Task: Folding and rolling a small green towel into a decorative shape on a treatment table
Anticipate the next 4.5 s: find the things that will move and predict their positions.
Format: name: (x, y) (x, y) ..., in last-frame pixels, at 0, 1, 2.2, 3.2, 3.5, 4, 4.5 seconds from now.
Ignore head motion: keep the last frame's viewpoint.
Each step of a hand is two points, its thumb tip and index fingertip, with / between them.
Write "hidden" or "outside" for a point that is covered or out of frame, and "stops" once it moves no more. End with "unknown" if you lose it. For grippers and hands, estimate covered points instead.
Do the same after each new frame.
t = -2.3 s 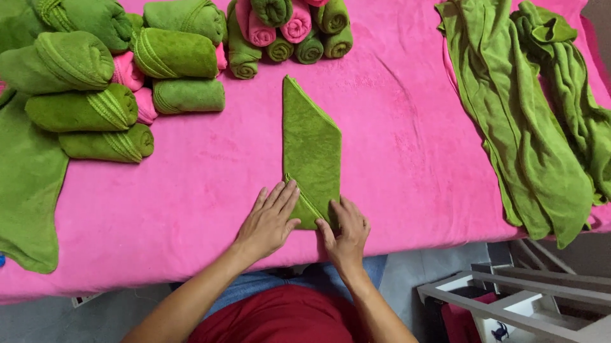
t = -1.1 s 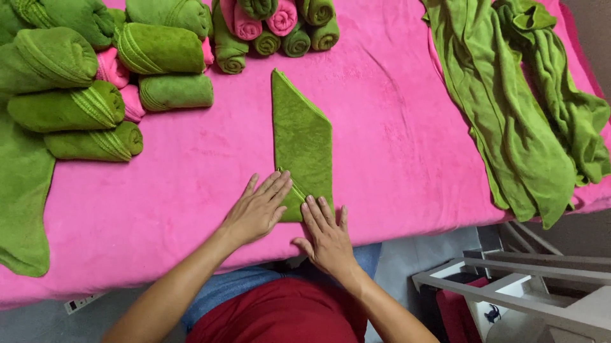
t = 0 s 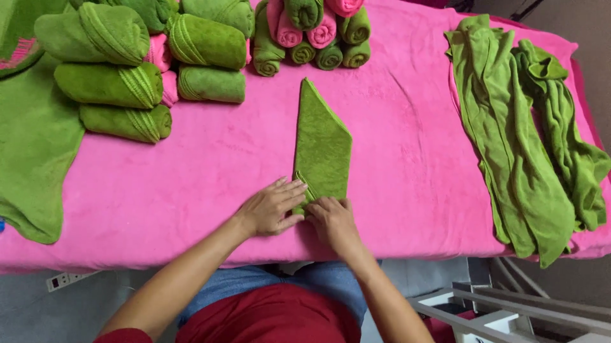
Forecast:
small green towel: (322, 154) (321, 147) (323, 143) (321, 143) (321, 140) (317, 138) (316, 131)
left hand: (303, 214)/(309, 195) (301, 204)/(309, 184) (303, 198)/(311, 180) (301, 181)/(304, 173) (300, 174)/(303, 169) (306, 174)/(303, 159) (308, 162)/(304, 147)
right hand: (307, 215)/(308, 207) (303, 198)/(309, 196) (304, 199)/(308, 191) (304, 174)/(318, 178) (312, 176)/(322, 178) (315, 156)/(323, 164) (316, 142)/(322, 150)

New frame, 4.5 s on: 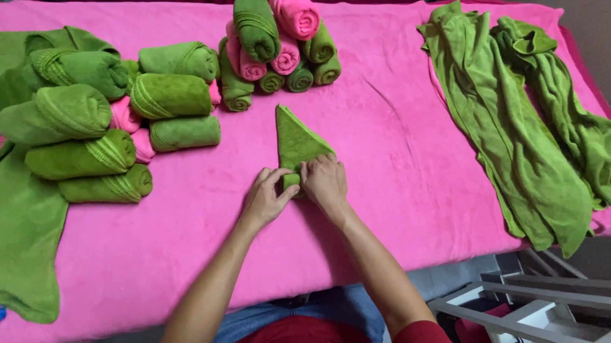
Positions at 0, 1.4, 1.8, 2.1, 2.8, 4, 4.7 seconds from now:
small green towel: (300, 154) (298, 148) (295, 208) (291, 244) (291, 225) (297, 232) (289, 228)
left hand: (296, 188)/(290, 172) (287, 151)/(278, 166) (306, 207)/(294, 202) (287, 246)/(291, 226) (296, 236)/(298, 198) (292, 255)/(292, 243) (293, 245)/(283, 243)
right hand: (302, 165)/(310, 171) (306, 171)/(308, 142) (293, 236)/(305, 208) (352, 223)/(323, 216) (309, 262)/(300, 234) (307, 247)/(303, 248) (295, 245)/(293, 235)

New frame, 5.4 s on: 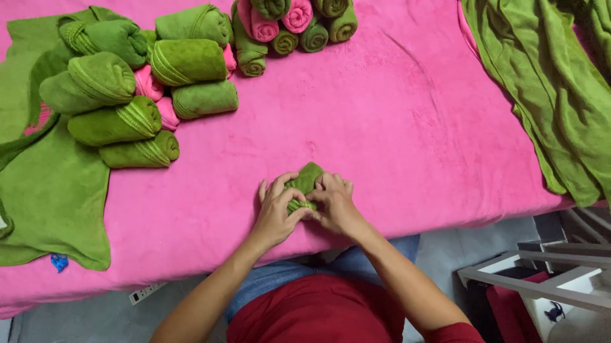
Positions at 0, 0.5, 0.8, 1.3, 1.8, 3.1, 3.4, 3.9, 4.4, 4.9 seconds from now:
small green towel: (304, 188) (305, 183) (306, 186) (303, 186) (297, 182) (310, 177) (308, 173) (304, 168) (304, 172) (302, 165)
left hand: (314, 211)/(305, 200) (312, 201)/(301, 191) (313, 203)/(296, 197) (305, 191)/(288, 196) (290, 179)/(285, 186) (311, 201)/(308, 156) (315, 198)/(303, 159) (314, 190)/(297, 154) (312, 190)/(290, 161) (310, 186)/(289, 154)
right hand: (303, 213)/(309, 202) (302, 204)/(316, 189) (303, 205)/(313, 196) (310, 203)/(318, 193) (310, 175)/(321, 155) (316, 158)/(315, 148) (317, 148)/(314, 155) (326, 140)/(320, 136) (308, 140)/(307, 149) (320, 144)/(308, 137)

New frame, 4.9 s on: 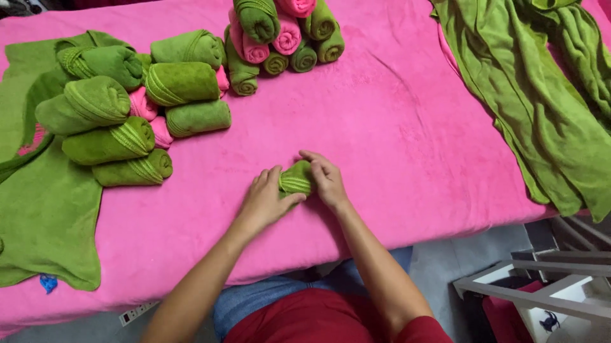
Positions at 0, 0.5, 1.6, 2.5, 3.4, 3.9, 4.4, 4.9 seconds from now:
small green towel: (295, 179) (289, 184) (296, 196) (278, 203) (301, 188) (357, 106) (344, 24) (349, 29)
left hand: (304, 199)/(282, 168) (296, 213)/(278, 169) (304, 227)/(291, 181) (266, 190)/(273, 180) (281, 195)/(286, 161) (289, 159)/(270, 142) (280, 154)/(265, 138) (276, 156)/(264, 140)
right hand: (313, 159)/(300, 152) (295, 150)/(292, 162) (293, 229)/(298, 168) (273, 233)/(300, 191) (305, 217)/(317, 183) (371, 121)/(362, 116) (340, 43)/(357, 21) (473, 79)/(474, 79)

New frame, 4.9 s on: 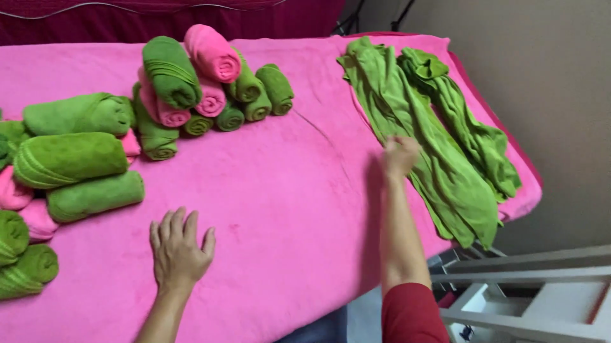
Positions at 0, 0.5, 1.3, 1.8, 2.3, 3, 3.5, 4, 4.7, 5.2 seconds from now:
small green towel: (420, 148) (438, 140) (297, 234) (342, 296) (302, 295) (312, 331) (303, 225) (258, 285) (259, 277) (262, 283)
left hand: (211, 231)/(195, 214) (215, 227)/(198, 212) (257, 259)/(245, 260) outside (199, 322)/(267, 287) (163, 301)/(179, 293) (90, 161)/(128, 169) outside (199, 246)/(189, 232) (190, 259)/(186, 251)
right hand: (390, 139)/(390, 138) (453, 147)/(452, 149) (292, 267)/(295, 264) (265, 280)/(267, 275) (314, 309)/(304, 297) (428, 296)/(416, 276) (480, 178)/(496, 159) (351, 312)/(344, 288) (297, 201)/(301, 192) (304, 201)/(305, 196)

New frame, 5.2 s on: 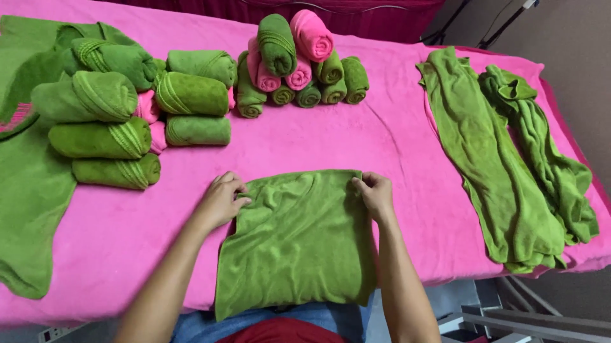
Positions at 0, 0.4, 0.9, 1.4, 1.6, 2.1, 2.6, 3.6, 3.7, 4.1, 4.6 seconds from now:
small green towel: (298, 243) (296, 242) (298, 239) (325, 236) (340, 218) (363, 243) (346, 211) (319, 193) stops
left hand: (247, 199)/(246, 193) (245, 196)/(247, 189) (245, 193)/(248, 186) (215, 175)/(210, 164) (201, 177)/(189, 167) (211, 210)/(193, 194) (249, 126)/(249, 99) (246, 264)/(254, 258) (249, 270)/(251, 264) (257, 197)/(245, 198) (256, 188)/(242, 188)
right hand: (353, 181)/(355, 178) (352, 182)/(353, 174) (350, 179)/(352, 176) (464, 206)/(473, 198) (499, 230)/(512, 219) (533, 258)/(548, 245) (494, 164)/(501, 147) (397, 253)/(391, 256) (397, 256)/(389, 259) (377, 220)/(376, 215) (359, 207)/(366, 194)

